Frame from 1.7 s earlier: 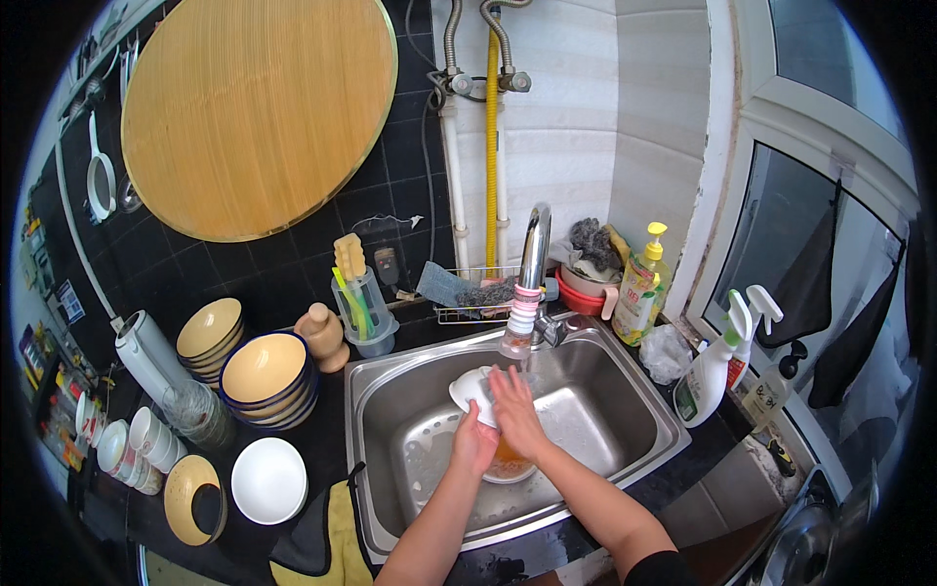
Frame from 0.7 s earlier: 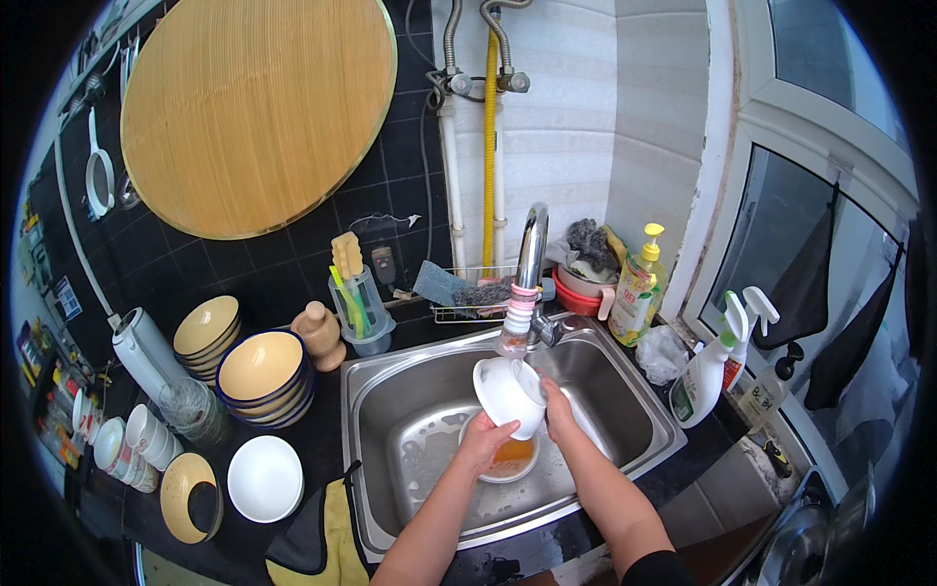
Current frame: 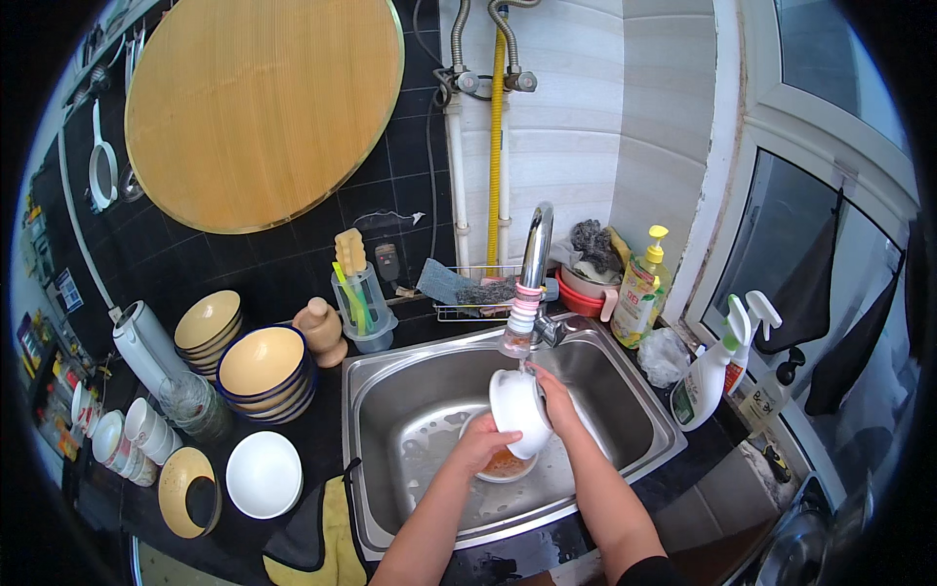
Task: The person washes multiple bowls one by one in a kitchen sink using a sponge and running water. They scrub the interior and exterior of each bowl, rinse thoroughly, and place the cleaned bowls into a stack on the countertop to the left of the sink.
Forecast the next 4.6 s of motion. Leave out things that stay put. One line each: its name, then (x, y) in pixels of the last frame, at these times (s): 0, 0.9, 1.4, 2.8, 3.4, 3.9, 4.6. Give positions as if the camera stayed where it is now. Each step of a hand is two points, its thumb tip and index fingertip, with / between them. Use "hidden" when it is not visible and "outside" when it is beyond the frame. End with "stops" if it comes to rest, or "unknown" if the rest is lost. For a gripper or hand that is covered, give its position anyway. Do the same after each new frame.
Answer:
white ceramic bowl: (518, 412) (518, 394) (514, 399) (490, 394) (497, 395) (502, 386) (505, 405)
gray scrubbing sponge cloth: (530, 369) (512, 458) stops
left hand: (520, 435)/(523, 416) (507, 420)/(507, 398) (472, 405)/(493, 399) (474, 419)/(457, 389) (472, 416)/(447, 384) (544, 444)/(529, 411) (476, 421)/(462, 393)
right hand: (539, 374)/(526, 363) (559, 386)/(543, 382) (557, 369)/(545, 375) (493, 439)/(488, 415) (515, 408)/(515, 405) (537, 393)/(538, 382) (526, 399)/(544, 394)

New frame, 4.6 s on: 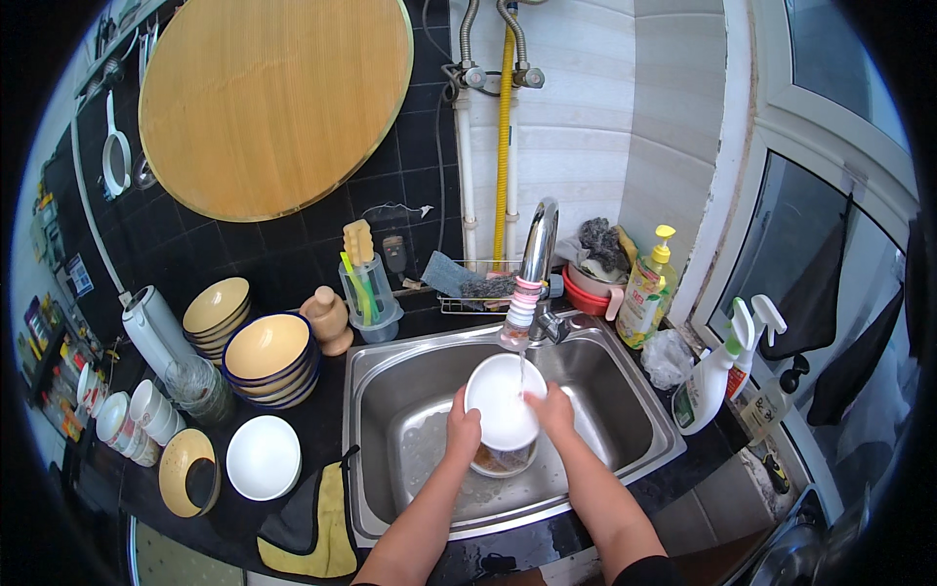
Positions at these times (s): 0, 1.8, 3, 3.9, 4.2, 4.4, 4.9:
white ceramic bowl: (505, 400) (522, 400) (482, 386) (513, 397) (466, 399) (448, 398) (413, 398)
left hand: (476, 415)/(463, 387) (488, 404)/(497, 365) (456, 403)/(455, 387) (487, 407)/(492, 416) (440, 398)/(428, 392) (428, 408)/(413, 389) (388, 425)/(373, 390)
right hand: (526, 395)/(546, 391) (538, 403)/(534, 402) (545, 401)/(541, 389) (549, 400)/(545, 398) (536, 419)/(532, 416) (539, 418)/(537, 412) (542, 416)/(537, 407)

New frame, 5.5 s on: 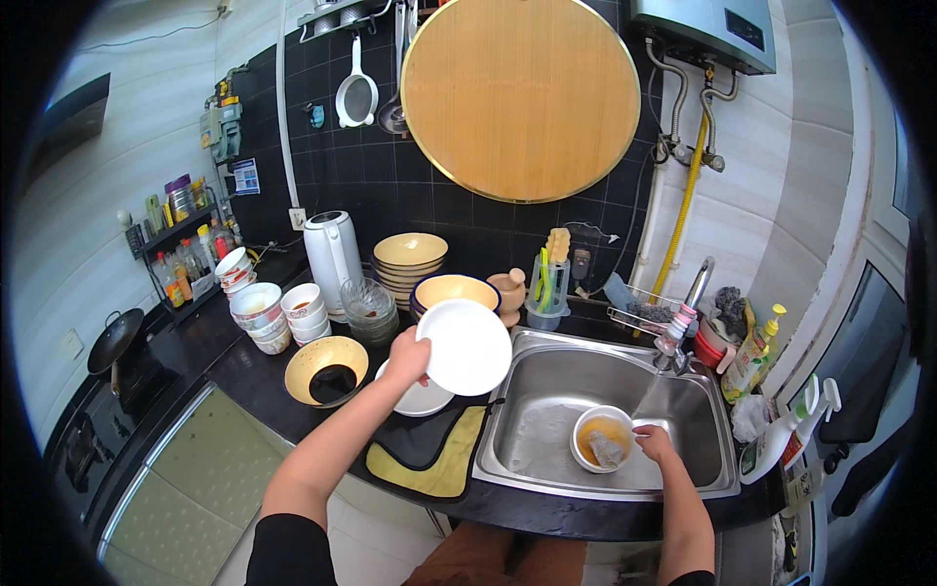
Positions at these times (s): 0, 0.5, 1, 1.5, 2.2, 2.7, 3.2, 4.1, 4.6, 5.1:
white ceramic bowl: (464, 347) (415, 375) (427, 382) stops
white ceramic bowl: (603, 439) (603, 439) (603, 439) (603, 439) (604, 438) (605, 438) (603, 442) (605, 450) (616, 457) (617, 460)
left hand: (426, 342)/(432, 335) (380, 369)/(372, 366) (399, 365)/(391, 346) (558, 404)/(555, 403) (576, 433)/(574, 434) (585, 453)/(570, 441) (578, 444)/(578, 447) (580, 450)/(580, 451) (589, 465)/(586, 470) (597, 454)/(586, 456)
right hand: (636, 439)/(634, 432) (627, 445)/(625, 436) (590, 439)/(600, 435) (587, 458)/(594, 456) (590, 466)/(596, 462) (591, 465)/(597, 461) (580, 453)/(590, 454) (599, 474)/(605, 470) (584, 476)/(593, 475) (617, 450)/(619, 455)

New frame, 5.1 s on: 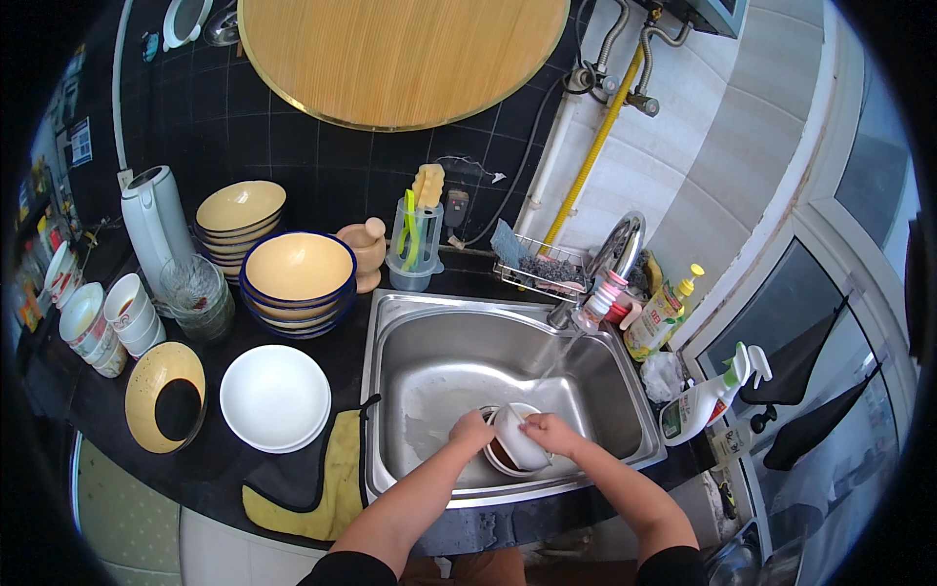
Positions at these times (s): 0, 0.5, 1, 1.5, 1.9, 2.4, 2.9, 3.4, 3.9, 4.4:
white ceramic bowl: (521, 435) (525, 394) (527, 389) (516, 388) (534, 406) (520, 394) (529, 387) (526, 389) (518, 390) (532, 379)
gray scrubbing sponge cloth: (524, 425) (508, 417) (510, 398) (507, 416) (514, 373) (537, 416) (508, 393) hidden hidden hidden
left hand: (497, 430)/(483, 432) (510, 394)/(503, 401) (502, 388)/(504, 390) (487, 380)/(489, 386) (507, 412)/(511, 404) (491, 398)/(487, 376) (496, 375)/(496, 377) (498, 376)/(498, 379) (498, 368)/(509, 385) (520, 395)/(521, 379)
right hand: (521, 427)/(523, 430) (516, 428)/(512, 419) (510, 402)/(505, 389) (513, 418)/(508, 406) (520, 381)/(518, 372) (542, 412)/(554, 405) (502, 394)/(501, 383) (504, 407)/(500, 386) (527, 381)/(538, 393) (575, 359)/(552, 359)

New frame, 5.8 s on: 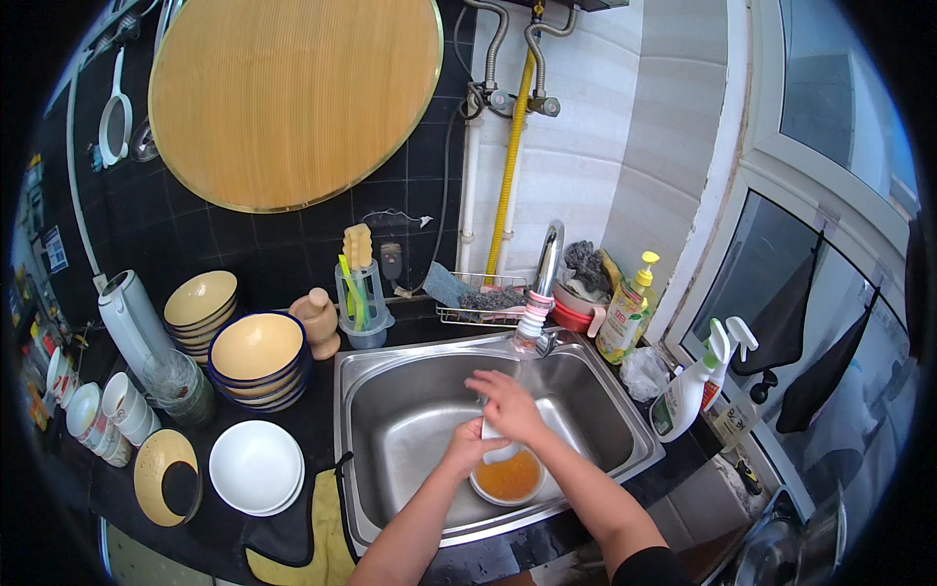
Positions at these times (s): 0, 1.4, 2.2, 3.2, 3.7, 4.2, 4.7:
white ceramic bowl: (495, 432) (452, 394) (507, 395) (517, 416) (460, 398) (496, 412) (515, 406)
gray scrubbing sponge cloth: (483, 400) (496, 414) hidden hidden (488, 423) (534, 469) (534, 469)
left hand: (509, 441)/(506, 424) (448, 402)/(446, 389) (520, 429)/(513, 409) (519, 445)/(519, 427) (468, 407)/(463, 393) (475, 412)/(477, 397) (489, 412)/(487, 402)
right hand: (493, 401)/(474, 380) (465, 425)/(481, 391) (530, 392)/(513, 387) (518, 365)/(503, 375) (463, 436)/(492, 401) (523, 412)/(515, 420) (563, 388)/(542, 388)

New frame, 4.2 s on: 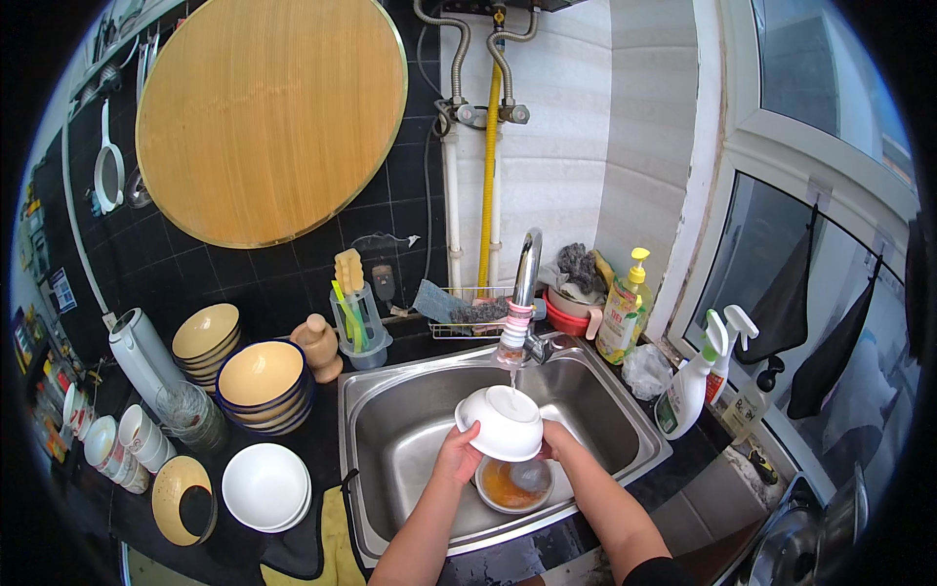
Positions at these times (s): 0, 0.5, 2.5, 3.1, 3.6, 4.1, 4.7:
white ceramic bowl: (499, 422) (518, 415) (494, 407) (486, 411) (514, 427) (503, 423) (494, 423)
left hand: (476, 423)/(479, 409) (490, 423)/(490, 413) (465, 419)/(486, 419) (491, 423)/(478, 422) (487, 427)/(484, 429) (481, 431)/(476, 429) (474, 431)/(444, 410)
right hand: (528, 420)/(521, 429) (565, 393)/(545, 395) (519, 412)/(509, 403) (498, 445)/(492, 436) (491, 445)/(491, 419) (484, 456)/(479, 430) (527, 418)/(528, 410)

